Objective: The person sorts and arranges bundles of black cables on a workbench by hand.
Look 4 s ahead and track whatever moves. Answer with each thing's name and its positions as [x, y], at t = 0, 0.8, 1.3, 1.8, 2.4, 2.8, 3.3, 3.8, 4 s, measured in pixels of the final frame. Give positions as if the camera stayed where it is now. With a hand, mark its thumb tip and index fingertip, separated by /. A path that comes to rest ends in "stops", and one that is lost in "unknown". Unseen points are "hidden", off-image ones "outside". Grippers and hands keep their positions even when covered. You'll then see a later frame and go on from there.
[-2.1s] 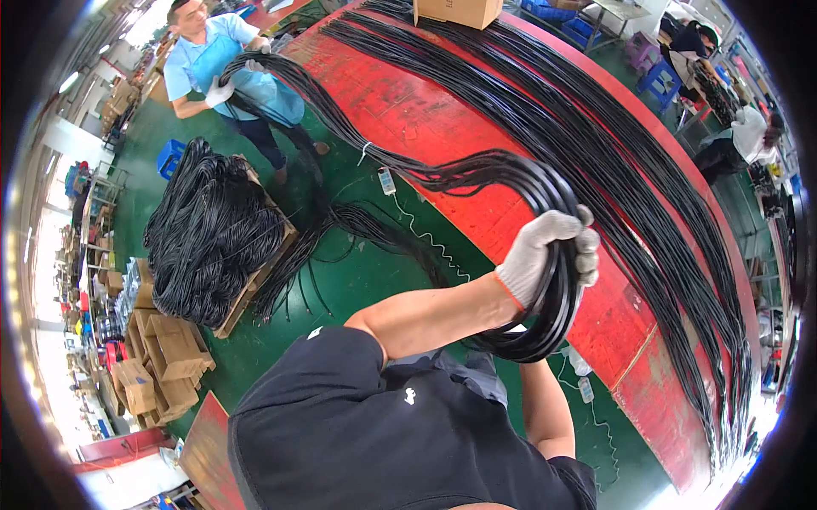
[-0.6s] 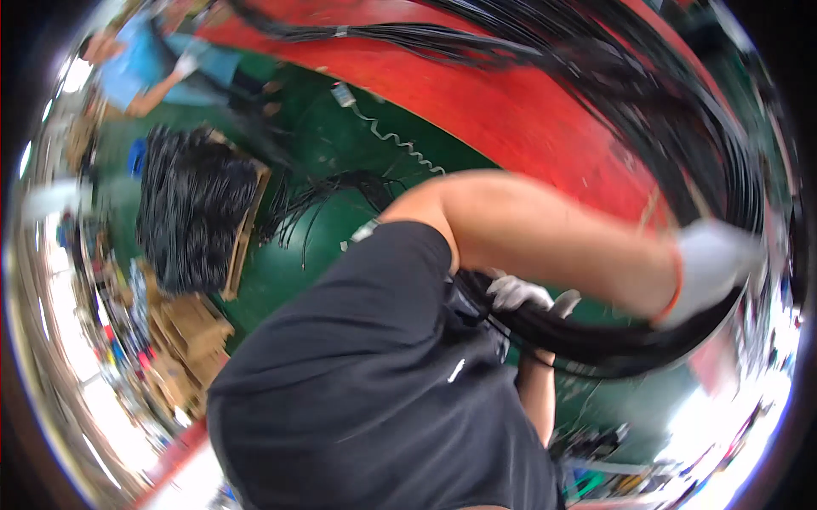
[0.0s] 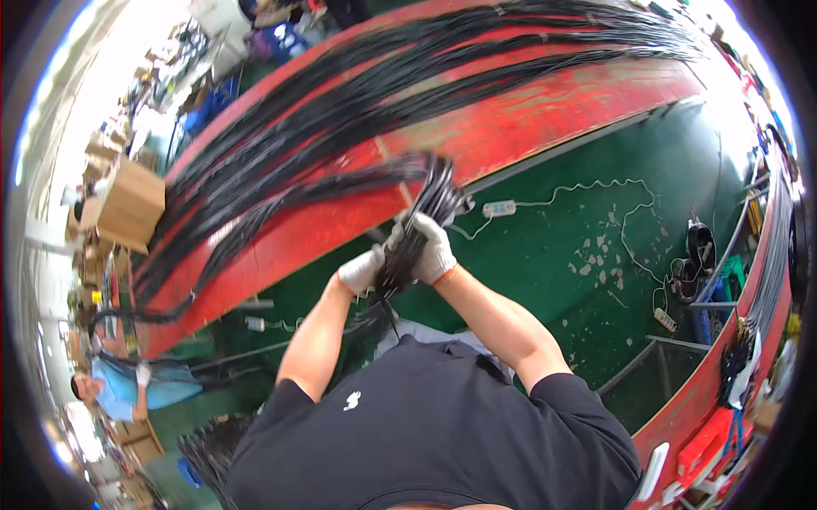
bundle of long black cables: [428, 172] [476, 136] [508, 156] [522, 160] [515, 137] [486, 114] [485, 119] [486, 116] [486, 108]
left hand: [378, 257]/[404, 257] [522, 218]/[517, 212] [540, 185]/[531, 187] [543, 177]/[532, 182] [541, 172]/[535, 176] [540, 169]/[535, 170] [531, 175]/[526, 178] [533, 173]/[530, 174] [542, 153]/[539, 159]
right hand: [412, 219]/[399, 226] [502, 171]/[498, 177] [567, 216]/[558, 220] [602, 227]/[588, 227] [598, 241]/[587, 250] [583, 240]/[577, 245] [575, 245]/[566, 248] [572, 250]/[564, 255] [578, 260]/[571, 266]

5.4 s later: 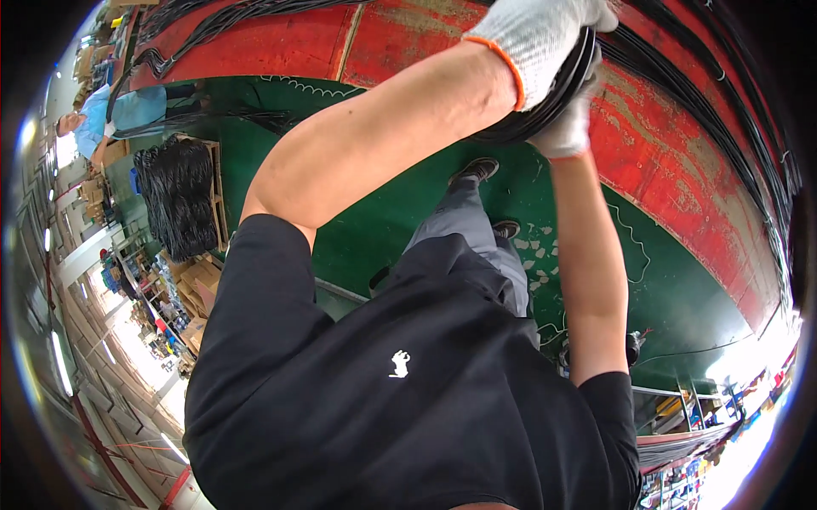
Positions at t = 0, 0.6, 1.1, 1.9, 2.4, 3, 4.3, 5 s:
bundle of long black cables: [555, 96] outside [780, 256] [767, 262] [770, 309] [775, 309] [769, 332] [770, 344]
left hand: [587, 4]/[582, 26] [649, 259]/[654, 236] unknown

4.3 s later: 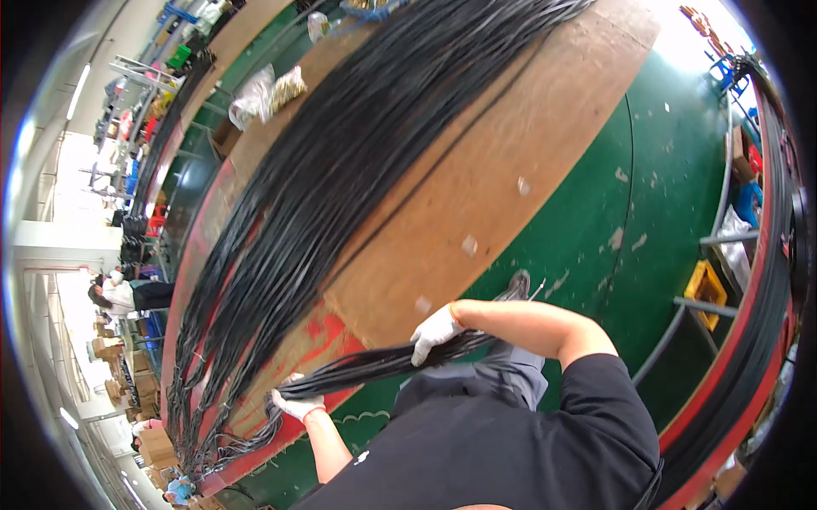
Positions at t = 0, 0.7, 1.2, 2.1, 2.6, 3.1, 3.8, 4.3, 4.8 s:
bundle of long black cables: [351, 370] [477, 261] [551, 155] [610, 32] [612, 13] outside outside [642, 9] outside
left hand: [272, 390]/[287, 384] [369, 309]/[390, 301] [454, 194]/[475, 190] [592, 35]/[596, 42] [617, 13]/[619, 16] outside outside [630, 10]/[634, 19] outside
right hand: [416, 364]/[417, 365] [553, 223]/[537, 231] [619, 126]/[607, 143] [672, 42]/[667, 49] [656, 11]/[658, 19] [663, 6]/outside outside [653, 3]/[644, 6] outside

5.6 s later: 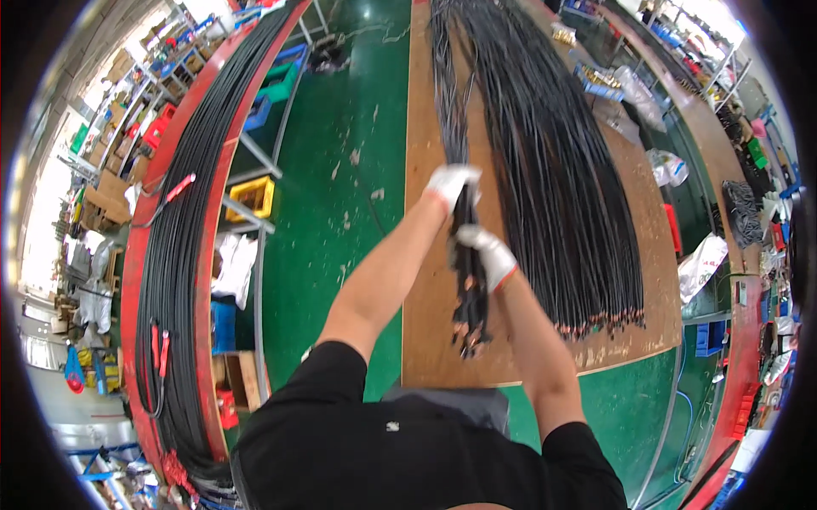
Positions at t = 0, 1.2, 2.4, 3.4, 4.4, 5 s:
bundle of long black cables: [453, 134] [457, 188] [463, 151] [472, 196] [471, 279] [468, 274]
left hand: [477, 176]/[474, 184] [461, 244]/[468, 246] [477, 261]/[468, 257] [471, 287]/[473, 289] [463, 326]/[458, 332] [465, 326]/[457, 330]
right hand: [462, 236]/[454, 240] [462, 150]/[458, 157] [471, 224]/[463, 229] [471, 266]/[468, 275] [488, 312]/[500, 309] [481, 302]/[495, 303]

